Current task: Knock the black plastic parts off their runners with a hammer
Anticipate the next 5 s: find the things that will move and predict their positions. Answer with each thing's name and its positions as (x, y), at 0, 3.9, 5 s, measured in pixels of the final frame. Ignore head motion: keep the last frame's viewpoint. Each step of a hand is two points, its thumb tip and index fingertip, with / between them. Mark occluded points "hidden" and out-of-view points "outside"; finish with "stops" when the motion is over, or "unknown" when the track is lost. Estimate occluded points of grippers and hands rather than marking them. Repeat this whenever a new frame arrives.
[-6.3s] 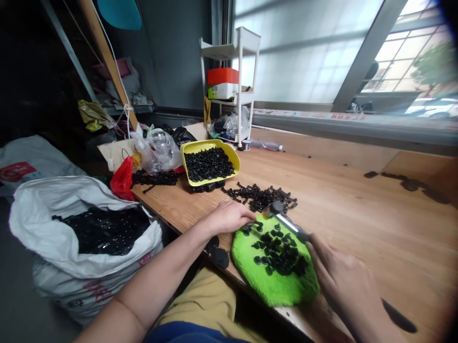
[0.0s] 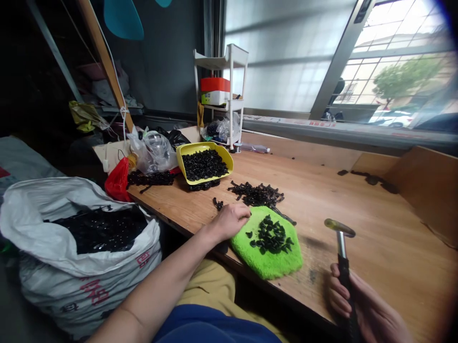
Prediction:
hammer with yellow tip and black grip: (343, 259) (281, 227) (272, 228)
black plastic runner with parts: (220, 205) (238, 215) (239, 215)
left hand: (248, 218)/(254, 222) (245, 216)/(239, 206) (245, 215)/(240, 207)
right hand: (348, 274)/(338, 275) (293, 240)/(287, 238) (284, 237)/(285, 242)

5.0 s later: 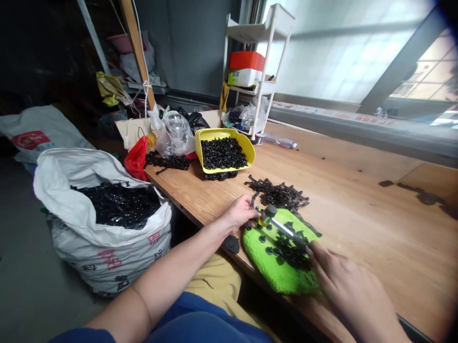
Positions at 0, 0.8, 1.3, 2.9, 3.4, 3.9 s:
hammer with yellow tip and black grip: (295, 238) hidden hidden (337, 270) (333, 264) (330, 258)
black plastic runner with parts: (256, 215) (259, 221) (258, 219) (258, 224) stops
left hand: (263, 217)/(259, 206) (262, 220)/(259, 213) (264, 220)/(255, 209) (272, 214)/(266, 215) (275, 218)/(269, 222) (276, 221)/(267, 223)

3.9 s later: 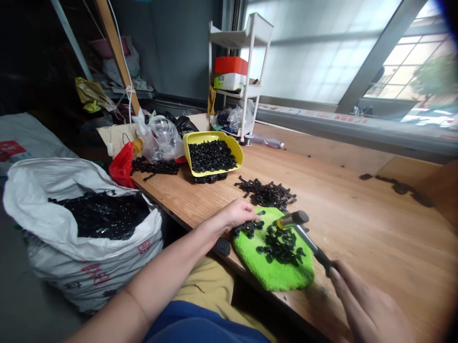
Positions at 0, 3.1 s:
hammer with yellow tip and black grip: (316, 251) (300, 266)
black plastic runner with parts: (248, 227) (242, 254)
left hand: (263, 219)/(256, 222) (252, 242)/(254, 247)
right hand: (335, 279)/(327, 266) (336, 300)/(326, 283)

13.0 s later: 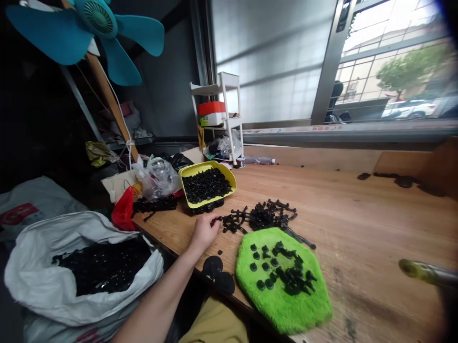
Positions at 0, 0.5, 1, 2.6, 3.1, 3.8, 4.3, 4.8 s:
black plastic runner with parts: (228, 222) (199, 237) (212, 240) (244, 255) stops
left hand: (217, 221)/(224, 218) (191, 239)/(200, 232) (211, 246)/(210, 247) (244, 253)/(241, 243) (249, 258)/(245, 249) stops

